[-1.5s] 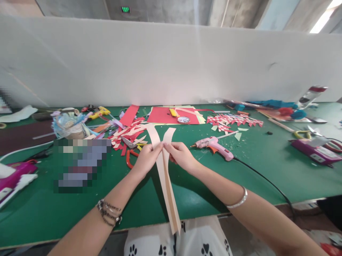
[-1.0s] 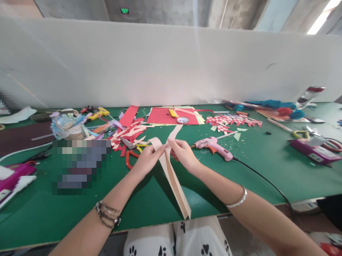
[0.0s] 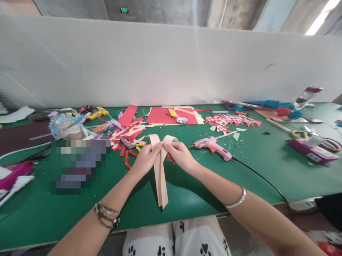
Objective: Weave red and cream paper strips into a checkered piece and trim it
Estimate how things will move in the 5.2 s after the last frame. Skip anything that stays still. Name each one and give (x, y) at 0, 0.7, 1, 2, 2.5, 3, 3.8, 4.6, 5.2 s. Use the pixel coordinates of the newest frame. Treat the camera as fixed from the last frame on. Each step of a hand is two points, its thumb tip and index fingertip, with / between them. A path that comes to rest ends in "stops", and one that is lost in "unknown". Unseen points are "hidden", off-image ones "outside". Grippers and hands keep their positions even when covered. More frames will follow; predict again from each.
cream paper strip: (166, 147) (168, 142) (170, 137) (163, 129) (146, 128) (159, 131) (161, 131) (175, 137) (172, 138)
cream paper strip: (157, 147) (156, 142) (150, 136) (141, 135) (129, 135) (139, 136) (148, 133) (147, 128) (149, 128)
left hand: (156, 143)/(152, 159) (158, 144)/(154, 161) (154, 141)/(151, 154) (145, 136)/(147, 147) (132, 132)/(142, 137) (143, 138)/(153, 143) (150, 142)/(143, 159) (151, 141)/(149, 154) (155, 144)/(150, 162)
right hand: (154, 143)/(161, 158) (156, 142)/(163, 156) (158, 141)/(165, 156) (168, 150)/(175, 157) (219, 153)/(222, 155) (220, 142)/(223, 138) (155, 145)/(161, 157) (157, 145)/(162, 160) (156, 145)/(163, 161)

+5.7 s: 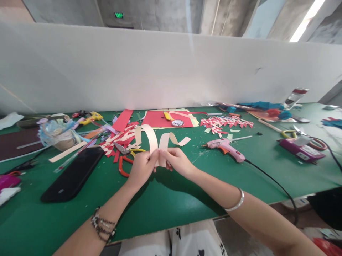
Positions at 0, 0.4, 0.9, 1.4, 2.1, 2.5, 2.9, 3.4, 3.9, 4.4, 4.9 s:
cream paper strip: (167, 135) (172, 135) (172, 133) (169, 135) (166, 138) (165, 186) (159, 195) (160, 196) (163, 197) (163, 195) (159, 196)
cream paper strip: (146, 128) (134, 131) (132, 123) (106, 50) (130, 129) stops
left hand: (152, 151)/(148, 169) (144, 145)/(144, 163) (137, 135)/(140, 140) (110, 71)/(116, 76) (119, 140)/(116, 128) (156, 187)/(154, 185) (158, 204)/(157, 197) (158, 197)/(155, 206) (143, 205)/(146, 211) (134, 202)/(129, 213) (133, 201)/(124, 214)
right hand: (152, 149)/(158, 164) (155, 146)/(159, 161) (155, 148)/(158, 154) (153, 154)/(155, 157) (154, 160)/(158, 159) (164, 189)/(165, 190) (182, 188)/(184, 193) (162, 201)/(167, 202) (162, 203)/(164, 202) (152, 198)/(158, 202) (153, 195)/(162, 198)

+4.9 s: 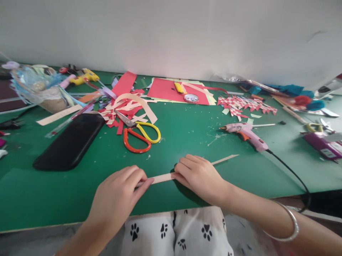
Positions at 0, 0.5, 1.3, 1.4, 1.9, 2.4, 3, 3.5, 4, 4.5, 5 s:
left hand: (142, 180)/(131, 190) (141, 178)/(129, 190) (126, 188)/(134, 179) (139, 192)/(149, 179) (146, 187)/(146, 193) (136, 186)/(125, 200) (127, 189)/(115, 202) (100, 199)/(92, 199) (85, 128)/(70, 107) (156, 174)/(155, 169) (158, 180)/(157, 187)
right hand: (164, 175)/(173, 178) (164, 174)/(173, 177) (165, 175)/(172, 177) (165, 174)/(172, 176) (162, 180)/(166, 183) (160, 178)/(168, 179) (159, 178)/(167, 178) (159, 178)/(166, 178) (158, 178)/(163, 176) (159, 178)/(162, 175) (176, 177)/(177, 182)

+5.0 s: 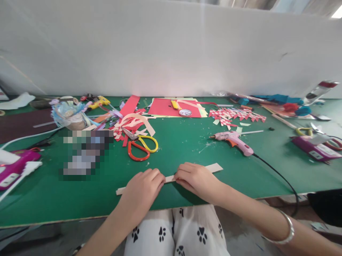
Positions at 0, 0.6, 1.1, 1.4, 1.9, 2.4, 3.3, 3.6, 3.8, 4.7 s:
left hand: (155, 182)/(154, 189) (161, 179)/(159, 187) (161, 179)/(158, 185) (161, 179)/(158, 185) (161, 178)/(157, 186) (185, 192)/(187, 174) (194, 215)/(187, 176) (179, 217)/(175, 178) (171, 219)/(165, 181) (134, 214)/(129, 185)
right hand: (169, 180)/(172, 185) (177, 177)/(177, 181) (180, 174)/(187, 177) (186, 170)/(192, 175) (192, 171)/(198, 174) (191, 171)/(199, 174) (196, 169)/(204, 172) (196, 168)/(206, 172) (196, 168)/(206, 172) (196, 169)/(203, 172)

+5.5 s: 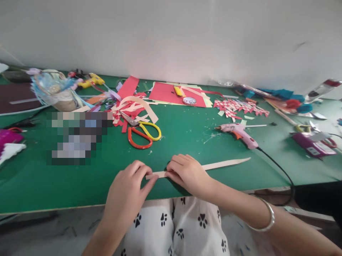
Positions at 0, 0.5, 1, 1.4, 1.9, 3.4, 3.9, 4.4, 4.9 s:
left hand: (147, 176)/(141, 181) (141, 174)/(134, 185) (158, 197)/(157, 179) (157, 199)/(155, 180) (160, 199)/(166, 176) (157, 198)/(165, 176) (155, 197)/(165, 175) (166, 195)/(167, 175) (164, 196)/(167, 175)
right hand: (158, 174)/(162, 177) (158, 174)/(164, 176) (158, 174)/(163, 176) (166, 173)/(172, 175) (186, 170)/(192, 172) (220, 162)/(226, 167) (225, 158)/(232, 166) (204, 176)/(201, 157) (200, 200)/(198, 167)

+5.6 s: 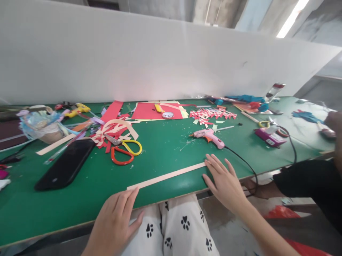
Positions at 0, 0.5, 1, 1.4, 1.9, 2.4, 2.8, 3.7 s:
cream paper strip: (175, 174) (172, 186) (171, 179) (173, 176) (150, 169) (146, 170) (151, 171) (138, 181)
left hand: (134, 210)/(131, 190) (129, 212)/(137, 209) (137, 194)/(131, 207) (136, 191)/(126, 211) (102, 181)/(100, 195) (99, 184)/(96, 196) (104, 185)/(103, 196) (135, 178)/(131, 186)
right hand: (197, 177)/(195, 162) (156, 207)/(150, 194) (140, 193)/(140, 197) (146, 186)/(145, 189) (182, 161)/(181, 165) (200, 149)/(200, 154) (156, 174)/(155, 173) (142, 179)/(146, 187)

